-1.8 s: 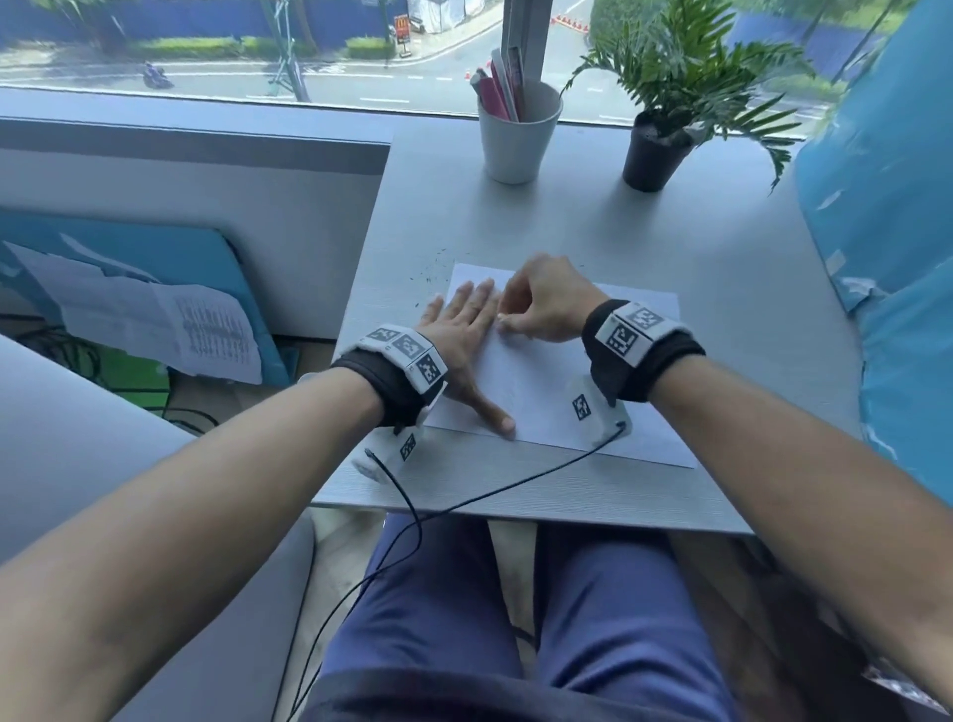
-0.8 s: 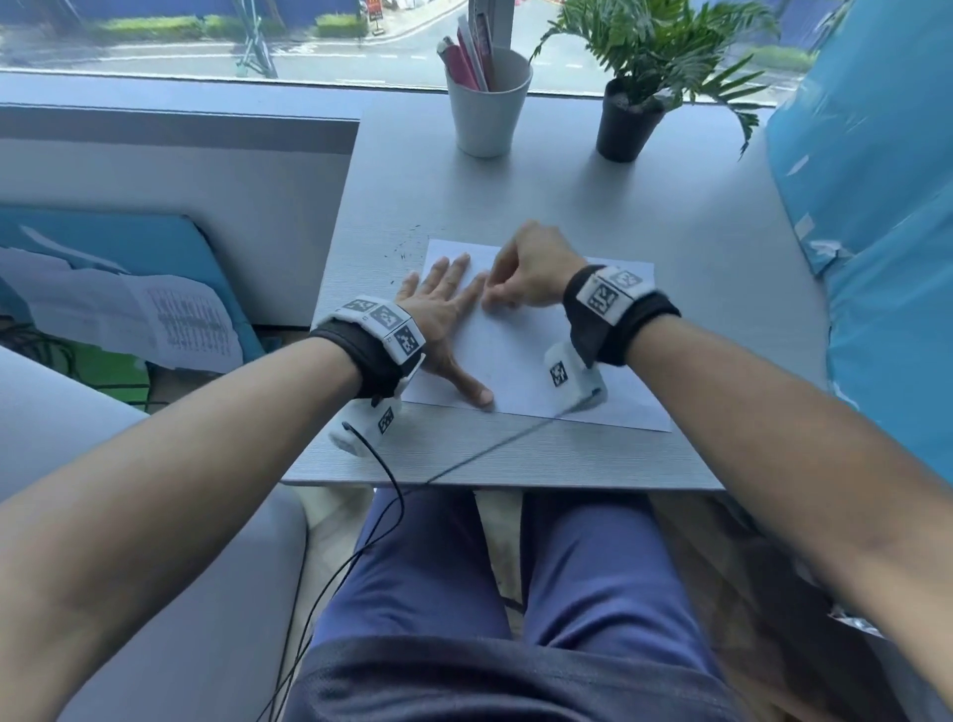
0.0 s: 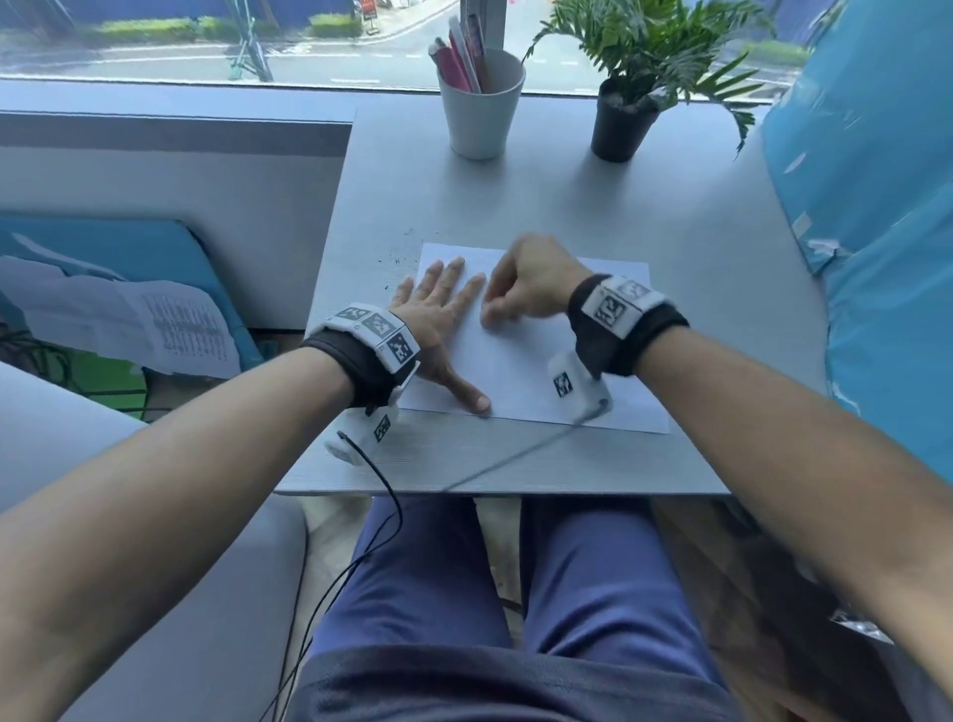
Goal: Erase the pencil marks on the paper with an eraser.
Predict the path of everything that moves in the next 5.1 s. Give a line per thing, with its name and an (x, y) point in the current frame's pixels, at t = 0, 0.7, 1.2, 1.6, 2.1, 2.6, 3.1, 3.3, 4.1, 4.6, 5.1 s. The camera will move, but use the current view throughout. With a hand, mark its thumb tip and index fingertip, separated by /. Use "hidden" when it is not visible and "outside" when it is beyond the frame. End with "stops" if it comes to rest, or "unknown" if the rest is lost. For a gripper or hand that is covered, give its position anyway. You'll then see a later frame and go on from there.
small white eraser: (487, 317) (495, 360) (550, 327) (550, 322) (550, 324) (476, 327) (467, 363) (472, 347) (481, 333) (485, 365) (547, 330)
left hand: (486, 410)/(480, 272) (486, 414)/(479, 275) (479, 323)/(446, 256) (510, 431)/(523, 363) (492, 380)/(484, 285) (481, 403)/(478, 279) (480, 404)/(481, 280) (482, 404)/(483, 281) (481, 404)/(483, 281) (478, 407)/(483, 283) (461, 336)/(436, 261)
right hand: (488, 321)/(488, 313) (499, 366)/(499, 361) (552, 331)/(559, 329) (546, 325)/(556, 321) (550, 328)/(555, 324) (476, 330)/(477, 323) (470, 369)/(469, 364) (473, 352)/(473, 348) (484, 339)/(484, 335) (488, 373)/(487, 366) (544, 335)/(550, 331)

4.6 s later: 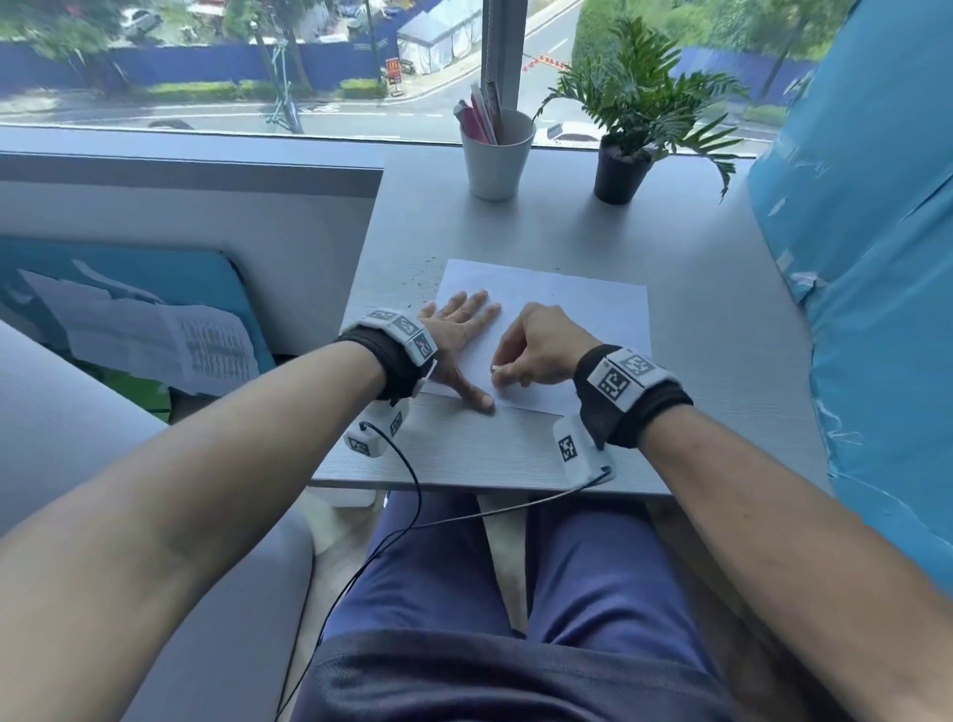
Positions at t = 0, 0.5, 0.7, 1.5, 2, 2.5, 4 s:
small white eraser: (496, 372) (552, 344) (554, 341) (559, 342) (515, 285) (474, 282) (467, 331)
left hand: (489, 411)/(495, 303) (475, 348)/(454, 282) (522, 422)/(538, 354) (515, 342)/(505, 286) (470, 373)/(464, 265) stops
right hand: (498, 380)/(498, 374) (549, 348)/(554, 345) (551, 349)/(556, 346) (556, 348)/(561, 346) (513, 292)/(517, 287) (475, 280)/(475, 277) (469, 329)/(471, 330)

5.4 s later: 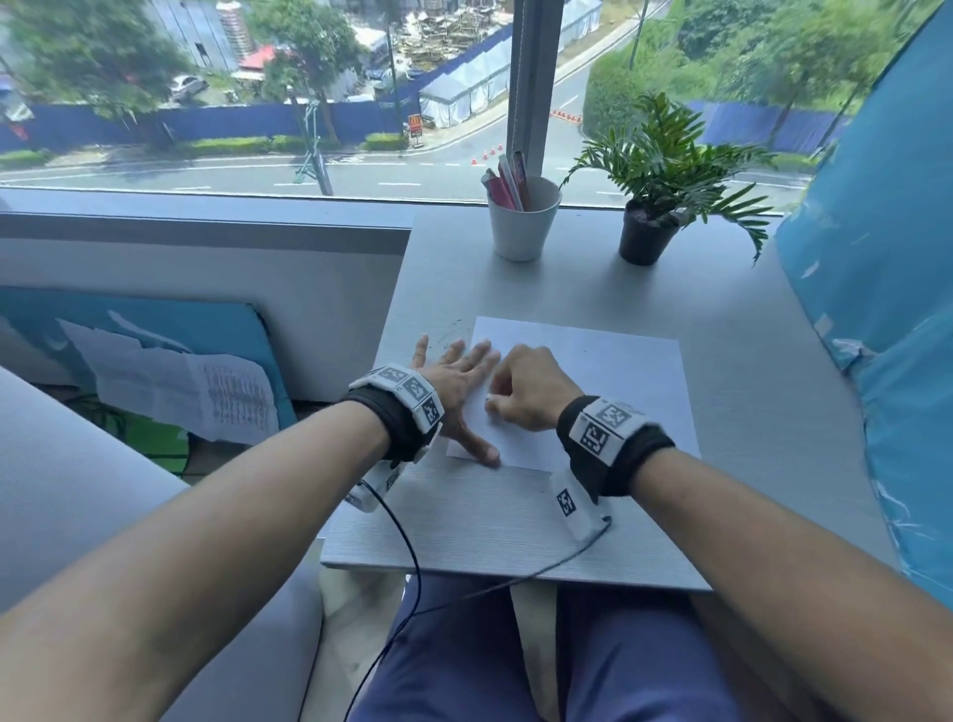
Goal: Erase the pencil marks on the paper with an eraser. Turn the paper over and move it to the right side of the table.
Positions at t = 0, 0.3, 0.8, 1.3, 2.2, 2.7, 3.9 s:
white sheet of paper: (575, 393) (575, 393) (575, 393) (575, 393) (575, 393) (595, 390) (520, 325)
small white eraser: (490, 402) (530, 384) (594, 407) (593, 408) (592, 409) (592, 408) hidden
left hand: (499, 463)/(495, 349) (502, 451)/(497, 353) (557, 506)/(572, 436) (568, 494)/(563, 416) (540, 351)/(504, 306) (556, 336)/(517, 302) (420, 281)/(414, 260)
right hand: (490, 403)/(497, 407) (530, 383)/(537, 386) (591, 411)/(598, 414) (593, 408)/(598, 412) (595, 411)/(598, 412) (594, 409)/(597, 412) (615, 324)/(627, 322)

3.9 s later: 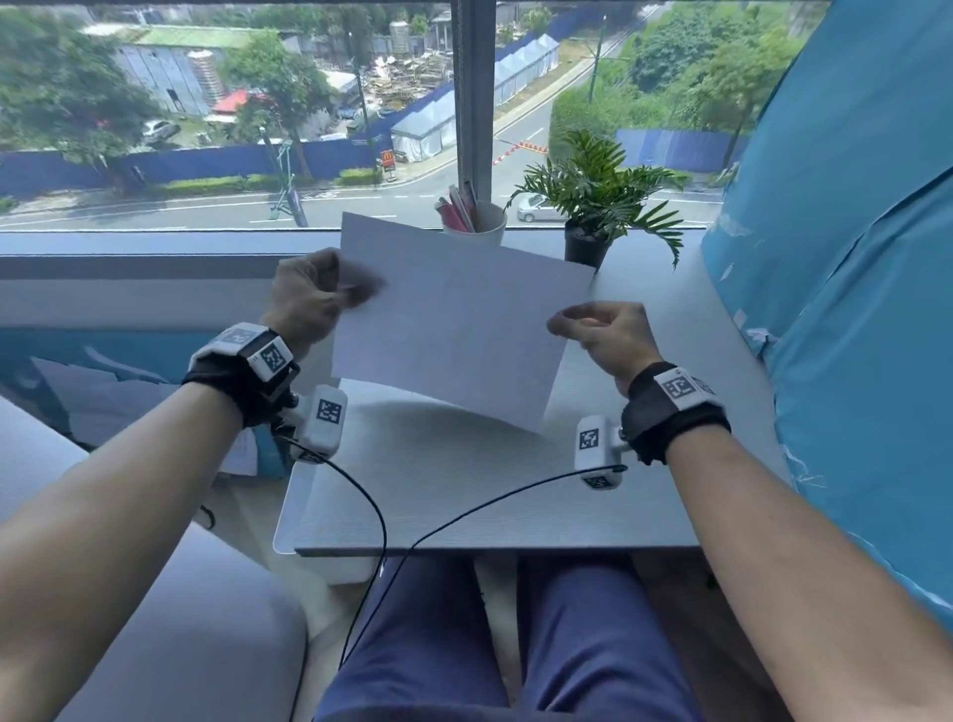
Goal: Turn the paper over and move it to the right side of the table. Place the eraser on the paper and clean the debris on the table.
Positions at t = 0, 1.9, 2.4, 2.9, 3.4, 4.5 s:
white sheet of paper: (454, 320) (662, 337) (686, 358) stops
left hand: (376, 294)/(370, 276) (600, 377)/(615, 373) (643, 492)/(665, 440) (622, 470)/(626, 406) (592, 432)/(561, 366) (592, 501)/(612, 445)
right hand: (547, 323)/(559, 320) (666, 379)/(676, 384) (693, 406)/(699, 403) (676, 414)/(682, 414) (682, 421)/(682, 418) (664, 471)/(674, 443)

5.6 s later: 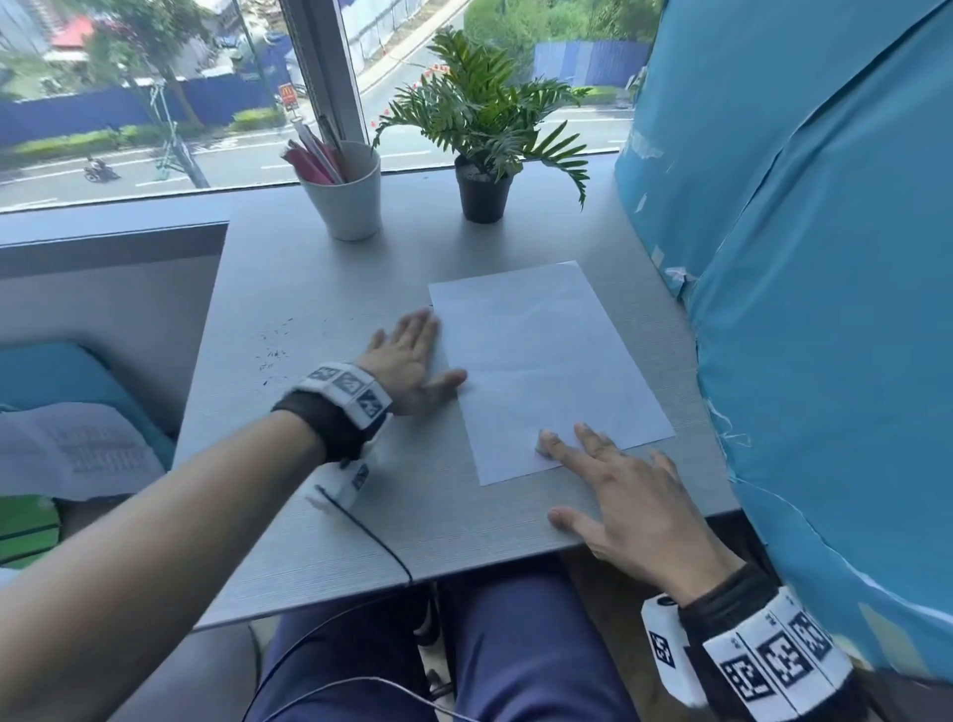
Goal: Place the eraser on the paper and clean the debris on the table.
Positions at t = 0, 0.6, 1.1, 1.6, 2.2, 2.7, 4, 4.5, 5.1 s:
white sheet of paper: (542, 366) (556, 343) stops
small white eraser: (545, 444) (559, 414) stops
left hand: (464, 373)/(434, 318) (553, 362)/(542, 316) (452, 333)/(398, 289) (570, 350)/(564, 305) (451, 347)/(408, 298) (420, 374)/(399, 322) (452, 354)/(434, 309) (375, 608)/(422, 515) (357, 589)/(411, 502)
right hand: (546, 502)/(544, 421) (546, 503)/(541, 421) (549, 507)/(550, 422) (545, 504)/(553, 414) (546, 500)/(570, 408) (559, 501)/(599, 394) (596, 477)/(611, 460) stops

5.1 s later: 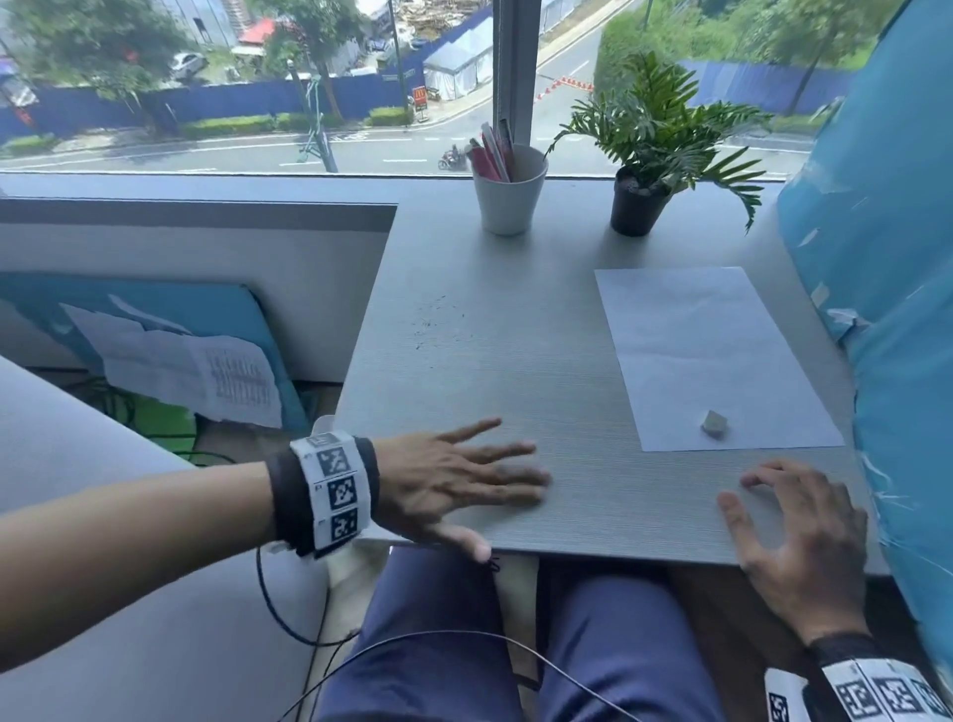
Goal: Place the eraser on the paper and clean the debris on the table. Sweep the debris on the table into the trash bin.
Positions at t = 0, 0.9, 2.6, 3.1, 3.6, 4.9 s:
left hand: (487, 544)/(541, 480) (517, 411)/(524, 339) unknown

